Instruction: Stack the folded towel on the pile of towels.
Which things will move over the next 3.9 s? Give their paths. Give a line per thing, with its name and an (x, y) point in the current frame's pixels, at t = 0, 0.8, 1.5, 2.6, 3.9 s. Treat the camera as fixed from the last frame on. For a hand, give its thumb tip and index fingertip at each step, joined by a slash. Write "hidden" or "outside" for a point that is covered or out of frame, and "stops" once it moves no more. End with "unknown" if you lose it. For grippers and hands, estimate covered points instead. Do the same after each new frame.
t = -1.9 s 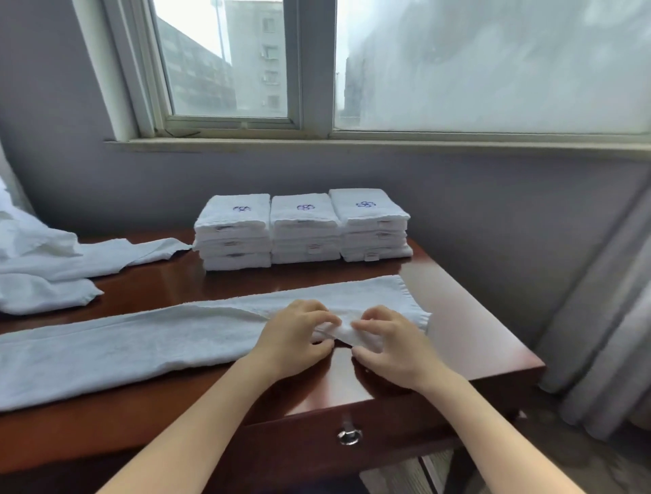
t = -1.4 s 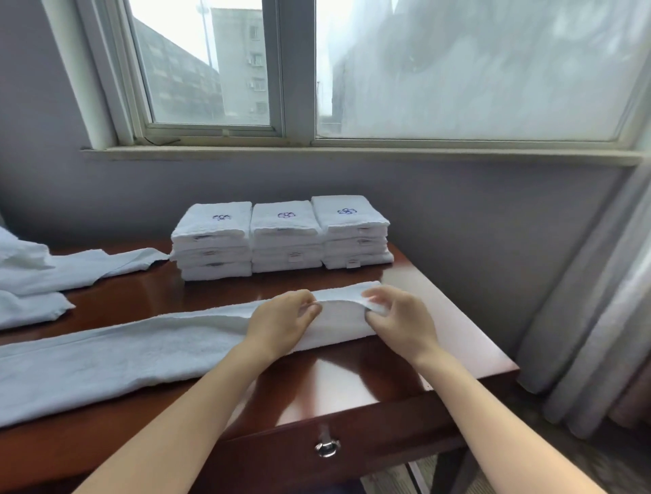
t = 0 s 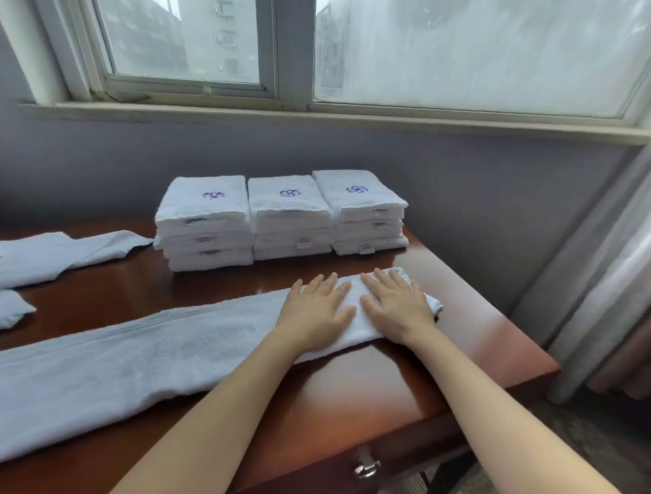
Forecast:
white towel with red pinwheel logo: (188, 348) (203, 345) (190, 350) (126, 373) (125, 374)
left hand: (349, 304)/(348, 278) (354, 309)/(360, 286) (359, 314)/(367, 291) (231, 273)/(260, 293) (223, 306)/(233, 264)
right hand: (365, 295)/(362, 271) (377, 286)/(395, 267) (388, 269)/(384, 268) (246, 272)/(243, 262) (280, 297)/(262, 280)

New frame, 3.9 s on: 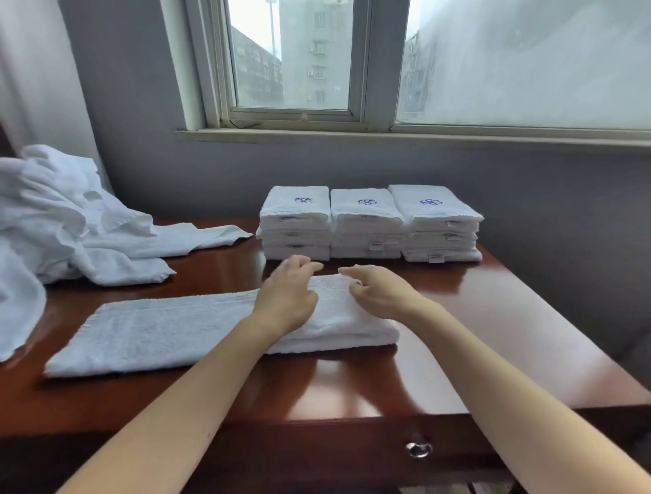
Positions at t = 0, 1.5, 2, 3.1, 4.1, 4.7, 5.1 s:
white towel with red pinwheel logo: (232, 324) (315, 316) (331, 315) (348, 311) (392, 311) (384, 313) (380, 320)
left hand: (306, 285)/(316, 253) (305, 305)/(301, 284) (194, 306)/(185, 286) (220, 256)/(205, 229) (403, 296)/(386, 269) (413, 318)/(387, 275) (360, 320)/(360, 282)
right hand: (353, 284)/(338, 270) (316, 297)/(308, 272) (234, 312)/(238, 289) (235, 264)/(232, 257) (431, 285)/(437, 253) (417, 279)/(406, 273) (404, 312)/(401, 297)

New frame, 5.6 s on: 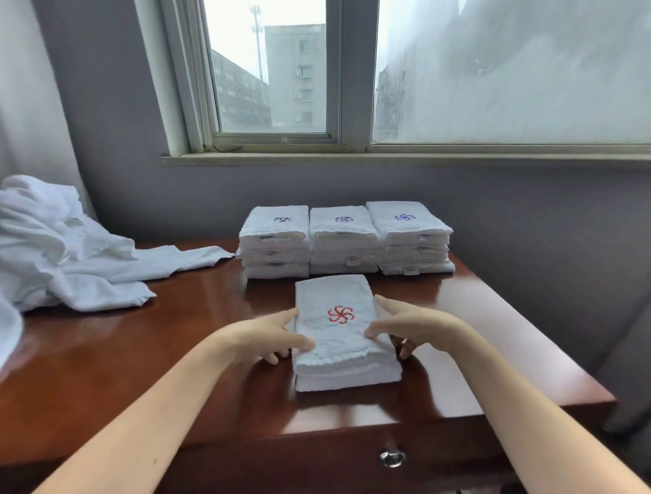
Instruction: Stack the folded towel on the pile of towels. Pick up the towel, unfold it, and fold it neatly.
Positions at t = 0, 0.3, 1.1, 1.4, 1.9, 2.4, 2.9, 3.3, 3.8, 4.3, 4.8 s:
white towel with red pinwheel logo: (344, 331) (343, 328) (305, 301) (279, 214) (274, 189) (277, 210) stops
white towel with dark flower outline: hidden hidden hidden hidden hidden hidden hidden (29, 219) (29, 219) (19, 215) (69, 229)
left hand: (314, 346)/(304, 308) (304, 351)/(309, 309) (248, 352)/(270, 272) (228, 247)/(245, 186) (239, 206)/(247, 171) (249, 223)/(256, 205) (208, 227)/(209, 207) (41, 286)/(48, 263) (9, 277)/(8, 251) (4, 259)/outside (93, 249)/(98, 255)
right hand: (365, 335)/(362, 308) (374, 345)/(363, 297) (347, 344)/(335, 269) (314, 246)/(304, 187) (295, 199)/(293, 168) (294, 217)/(295, 213) (239, 208)/(227, 192) (113, 259)/(92, 240) (62, 267)/(50, 249) (56, 231)/(36, 226) (132, 236)/(125, 234)

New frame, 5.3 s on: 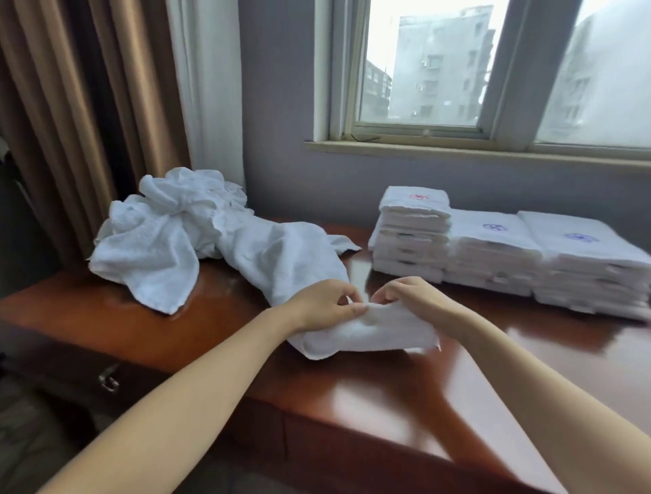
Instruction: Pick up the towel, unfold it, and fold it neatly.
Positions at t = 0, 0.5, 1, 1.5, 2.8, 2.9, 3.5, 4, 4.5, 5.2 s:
white towel with dark flower outline: (305, 275) (387, 309) (421, 318) (403, 310) (553, 336) (548, 336) (620, 341) (592, 374) (547, 370) (404, 312)
left hand: (368, 305)/(362, 312) (495, 353)/(501, 342) (333, 320)/(338, 311) (353, 258)/(356, 253) (518, 332)/(548, 316) (520, 339)/(533, 313) (589, 301)/(573, 307) (541, 295)/(561, 280) (479, 340)/(469, 287) (392, 257)/(376, 273)
right hand: (387, 296)/(372, 307) (559, 335)/(548, 335) (356, 330)/(346, 315) (398, 280)/(387, 289) (547, 404)/(543, 359) (561, 388)/(546, 359) outside (604, 343)/(626, 332) (532, 338)/(532, 325) (438, 317)/(443, 317)

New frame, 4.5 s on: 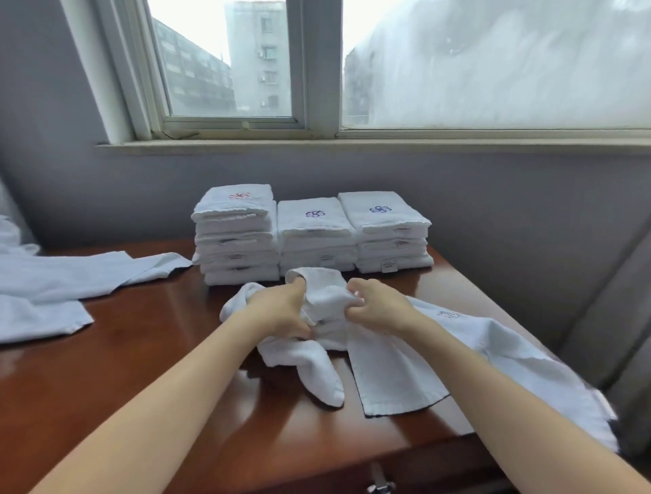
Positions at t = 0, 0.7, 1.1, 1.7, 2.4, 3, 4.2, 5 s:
white towel with dark flower outline: (366, 336) (223, 333) (266, 360) (292, 353) (309, 377) (322, 349) (333, 336) (294, 341)
left hand: (311, 330)/(297, 279) (188, 279)/(180, 300) (287, 314)/(275, 332) (299, 292)/(314, 291) (357, 331)/(344, 345) (354, 297)/(361, 281) (162, 329)/(175, 330) (116, 262)/(116, 260)
right hand: (351, 312)/(349, 301) (262, 325)/(266, 323) (319, 305)/(323, 292) (361, 279)/(351, 268) (410, 297)/(394, 292) (419, 305)/(410, 299) (194, 296)/(197, 307) (173, 296)/(162, 284)

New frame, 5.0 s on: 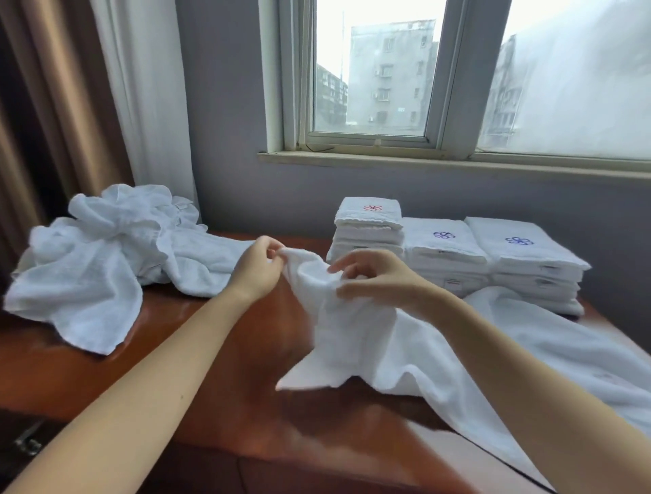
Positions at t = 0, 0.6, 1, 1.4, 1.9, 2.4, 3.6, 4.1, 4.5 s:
white towel with dark flower outline: (427, 356) (402, 356) (419, 356) (389, 350) (398, 358) (421, 384) (444, 362) (437, 375) (438, 392)
left hand: (283, 250)/(281, 249) (304, 244)/(306, 242) (332, 250)/(339, 265) (234, 254)/(236, 225) (400, 317)/(382, 330) (473, 340)/(444, 344) (490, 266)/(487, 264) (504, 301)/(497, 300) (507, 373)/(503, 363)
right hand: (334, 288)/(328, 277) (299, 266)/(301, 260) (353, 239)/(337, 227) (322, 270)/(314, 251) (441, 315)/(433, 321) (524, 343)/(508, 334) (646, 250)/(618, 247) (648, 293)/(620, 294) (555, 367)/(552, 376)

